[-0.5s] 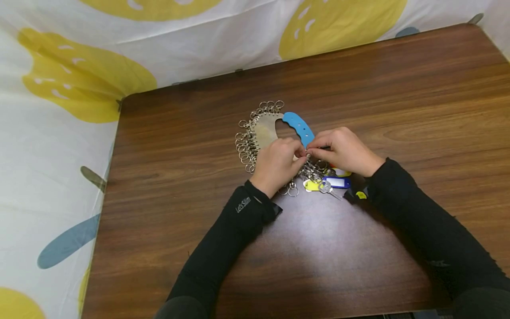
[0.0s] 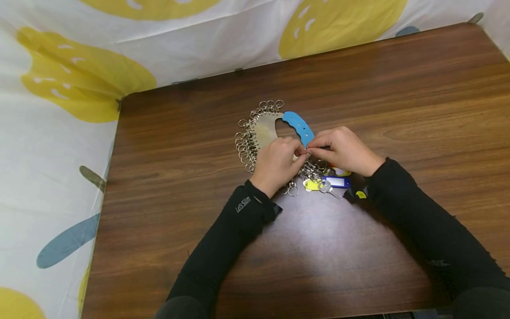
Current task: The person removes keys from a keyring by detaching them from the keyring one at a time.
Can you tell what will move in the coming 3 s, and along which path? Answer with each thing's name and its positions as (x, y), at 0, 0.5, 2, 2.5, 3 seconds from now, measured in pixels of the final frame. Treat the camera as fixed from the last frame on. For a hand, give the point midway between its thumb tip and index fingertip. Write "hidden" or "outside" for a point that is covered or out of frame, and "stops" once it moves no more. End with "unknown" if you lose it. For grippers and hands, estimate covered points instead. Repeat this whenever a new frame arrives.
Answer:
right hand: (299, 152) (300, 153) (300, 153) (300, 153) (308, 146)

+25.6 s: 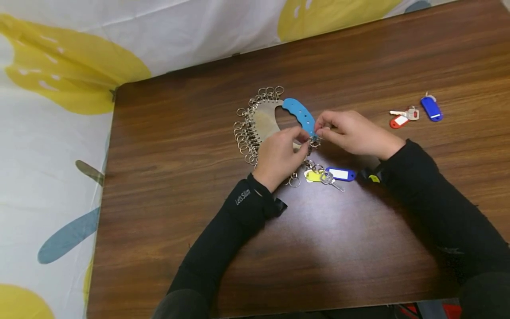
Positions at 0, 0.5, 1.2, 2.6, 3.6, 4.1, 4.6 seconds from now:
right hand: (308, 135) (308, 146) (306, 144) (308, 138) (304, 147) (303, 140) (305, 140)

